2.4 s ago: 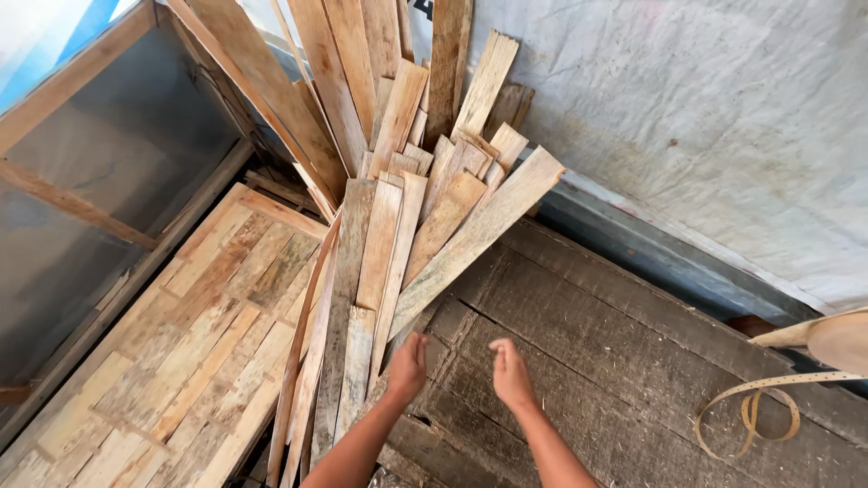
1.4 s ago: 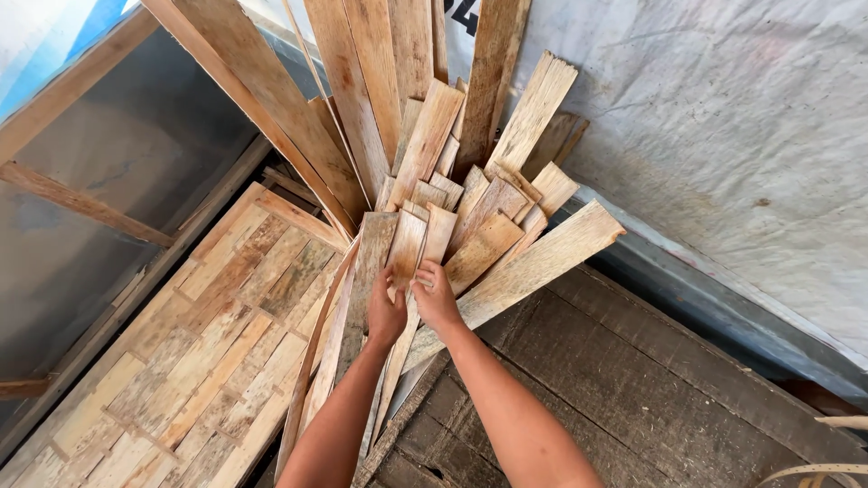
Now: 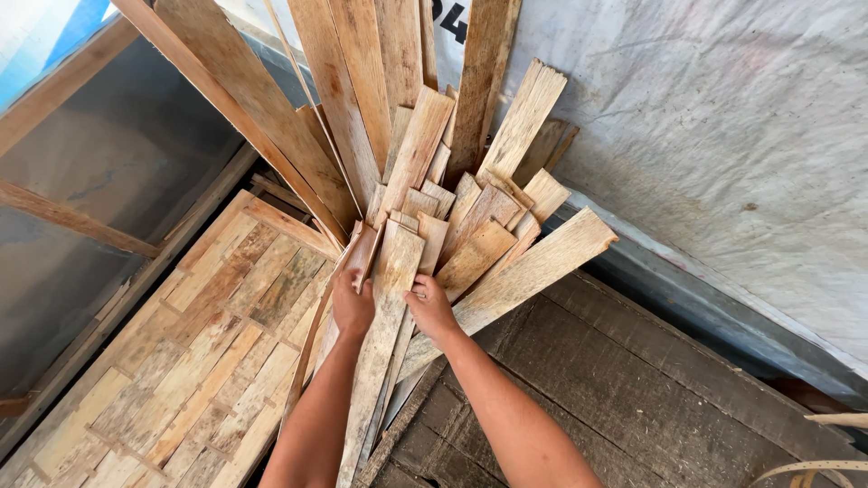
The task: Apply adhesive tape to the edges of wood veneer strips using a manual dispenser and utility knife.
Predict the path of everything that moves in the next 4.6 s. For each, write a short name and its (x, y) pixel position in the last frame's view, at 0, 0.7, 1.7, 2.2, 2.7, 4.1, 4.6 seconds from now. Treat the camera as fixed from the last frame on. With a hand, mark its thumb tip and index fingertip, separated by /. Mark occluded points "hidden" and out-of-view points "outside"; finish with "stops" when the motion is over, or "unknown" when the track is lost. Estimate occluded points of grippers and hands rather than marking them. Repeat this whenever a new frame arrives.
orange veneer strip: (350, 278) (375, 319) (388, 321) (419, 297) (474, 289) (662, 359) outside
left hand: (368, 281)/(358, 272) (376, 272)/(382, 273) (389, 284)/(393, 291) (422, 305)/(395, 271) (454, 376)/(409, 314) (499, 424)/(487, 369) outside/(640, 437)
right hand: (405, 291)/(412, 279) (408, 289)/(414, 280) (394, 318)/(397, 308) (429, 296)/(421, 300) (495, 278)/(485, 261) (680, 384)/(658, 371) outside

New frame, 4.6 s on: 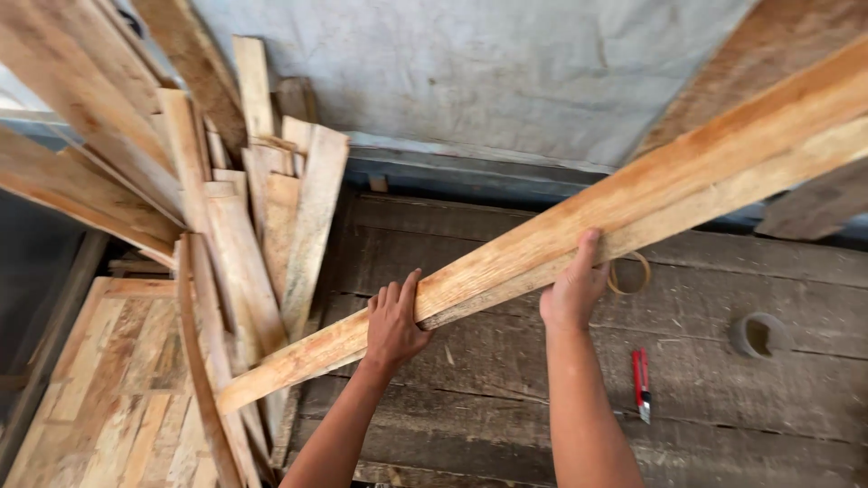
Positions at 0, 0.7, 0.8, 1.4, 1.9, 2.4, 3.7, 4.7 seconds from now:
orange veneer strip: (542, 244) (666, 380) (672, 381) (654, 388) (621, 395) (636, 370) (651, 361) (651, 361)
short grey-stained veneer strip: hidden hidden hidden hidden hidden (561, 386) (588, 396) (620, 465)
veneer strip with dark knot: hidden hidden hidden hidden hidden (605, 396) (632, 406) (633, 396)
left hand: (430, 324)/(416, 269) (569, 392)/(586, 340) (584, 399)/(594, 341) (551, 394)/(550, 347) (544, 402)/(544, 360) (547, 372)/(542, 334) (549, 407)/(550, 365) (549, 421)/(548, 392)
right hand: (594, 236)/(594, 224) (696, 385)/(686, 378) (698, 385)/(690, 380) (724, 401)/(712, 398) (702, 418)/(691, 416) (681, 423)/(675, 429) (655, 430)/(665, 385) (652, 429)/(663, 397)

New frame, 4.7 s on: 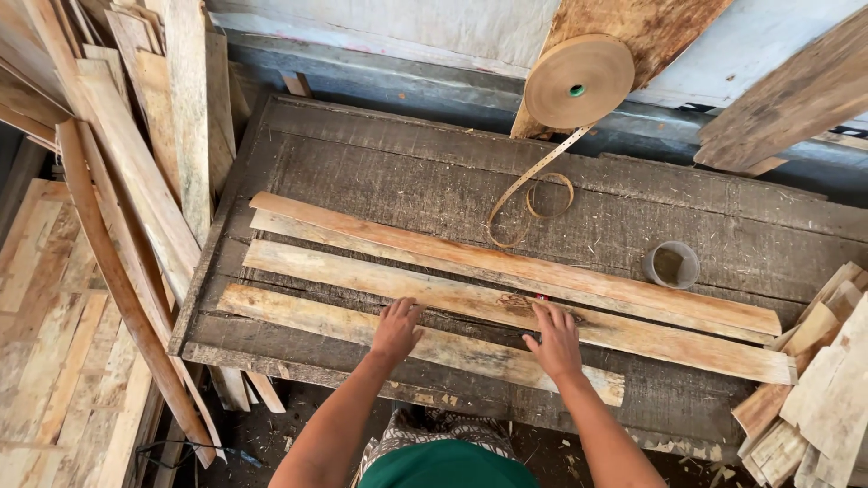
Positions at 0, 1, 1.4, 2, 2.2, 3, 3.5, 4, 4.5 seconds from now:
veneer strip with dark knot: (513, 309) (501, 310) (488, 333) (473, 367) (477, 371) (473, 364) (467, 368) (463, 371) (449, 386)
left hand: (422, 331)/(423, 304) (406, 312)/(408, 274) (388, 334)/(391, 295) (375, 374)/(377, 332) (373, 374)/(376, 328) (367, 366)/(370, 328) (371, 367)/(371, 331) (421, 377)/(415, 337) (541, 391)/(537, 363)
right hand: (522, 338)/(535, 306) (522, 337)/(530, 299) (513, 363)/(521, 323) (496, 396)/(503, 354) (495, 399)/(503, 357) (484, 393)/(492, 350) (486, 390)/(495, 353) (507, 401)/(518, 356) (626, 398)/(637, 380)

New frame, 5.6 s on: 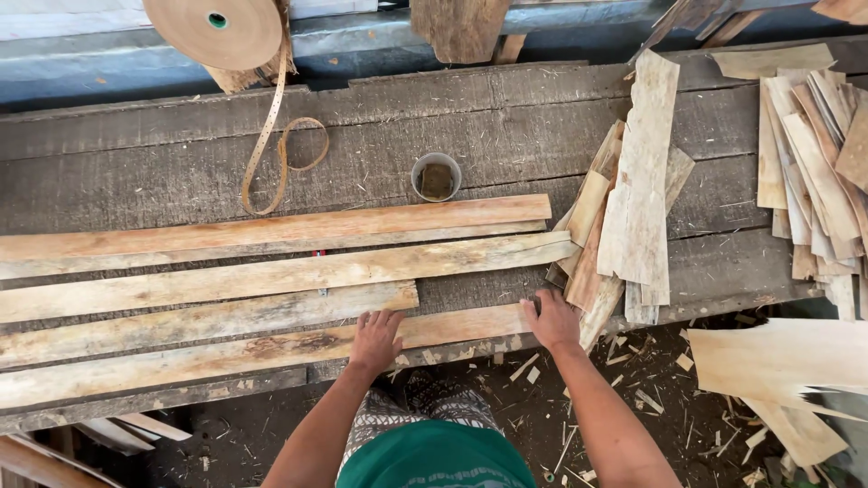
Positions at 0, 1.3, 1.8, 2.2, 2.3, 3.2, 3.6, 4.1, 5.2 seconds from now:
pale veneer strip with split end: (271, 277) (271, 277) (289, 275) (277, 273) (277, 276) (257, 210) (245, 172) (243, 175) (278, 180)
veneer strip with dark knot: (271, 351) (255, 350) (210, 355) stops
left hand: (400, 340)/(401, 313) (375, 336)/(374, 316) (263, 301)/(263, 281) (224, 298)/(215, 258) (222, 298)/(218, 261) (185, 222)/(188, 196) (178, 184)/(163, 174) (179, 168)/(166, 167) (226, 199)/(214, 161)
right hand: (525, 302)/(540, 295) (437, 293)/(442, 281) (338, 292)/(331, 256) (331, 289)/(329, 247) (330, 289)/(328, 248) (311, 219)/(302, 185) (274, 157)/(284, 149) (286, 194)/(289, 145) (279, 150)/(303, 138)

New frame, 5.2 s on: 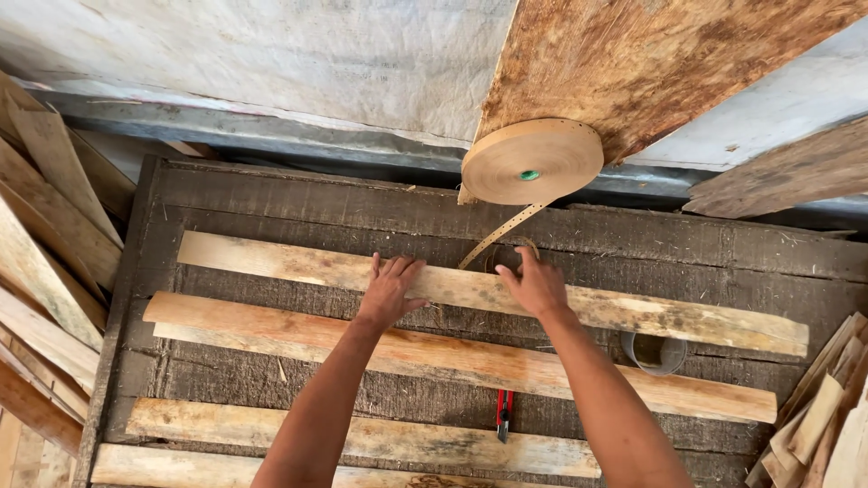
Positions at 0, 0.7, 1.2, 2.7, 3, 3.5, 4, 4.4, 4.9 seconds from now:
pale veneer strip with split end: (481, 291) (480, 296) (478, 291) (450, 213) (442, 207) (432, 200) stops
left hand: (427, 305)/(420, 259) (427, 308)/(419, 262) (425, 304)/(418, 258) (402, 226)/(393, 183) (392, 220)/(383, 181) (388, 214)/(378, 182) (388, 218)/(379, 184) (375, 268)/(355, 229) (362, 365)/(356, 315)
right hand: (499, 267)/(518, 251) (474, 250)/(484, 255) (494, 215)/(491, 226) (495, 242)/(488, 204) (481, 232)/(477, 199) (480, 226)/(475, 198) (487, 225)/(484, 199) (501, 270)/(514, 242) (487, 394)/(494, 339)

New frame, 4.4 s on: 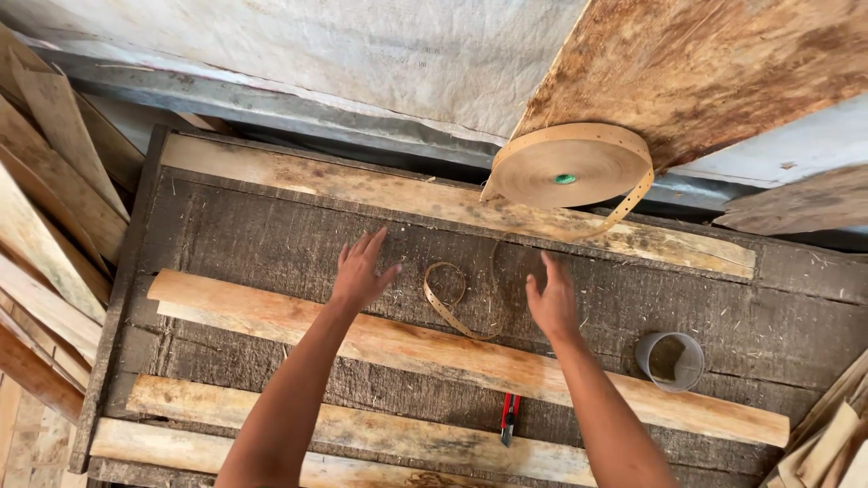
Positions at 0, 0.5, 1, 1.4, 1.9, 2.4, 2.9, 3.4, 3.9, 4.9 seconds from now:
orange veneer strip: (454, 354) (461, 352) (459, 353) (466, 395) stops
pale speckled veneer strip: (448, 373) (448, 373) (448, 373) (448, 373) (455, 366) (457, 390) (456, 387) (465, 387) (504, 373) (674, 306)
left hand: (400, 268)/(381, 226) (380, 365)/(377, 313) (379, 371)/(374, 328) (380, 376)/(372, 345) (365, 344)/(368, 329) (372, 386)/(368, 337) (375, 386)/(373, 336) (381, 388)/(374, 336) (424, 380)/(417, 330) (602, 326)/(588, 275)
right hand: (528, 278)/(543, 251) (506, 402)/(516, 347) (512, 401)/(521, 362) (510, 414)/(525, 376) (526, 382)/(530, 358) (534, 383)/(538, 376) (516, 408)/(528, 362) (530, 400)/(545, 358) (581, 373)/(605, 336) (708, 315)/(730, 280)

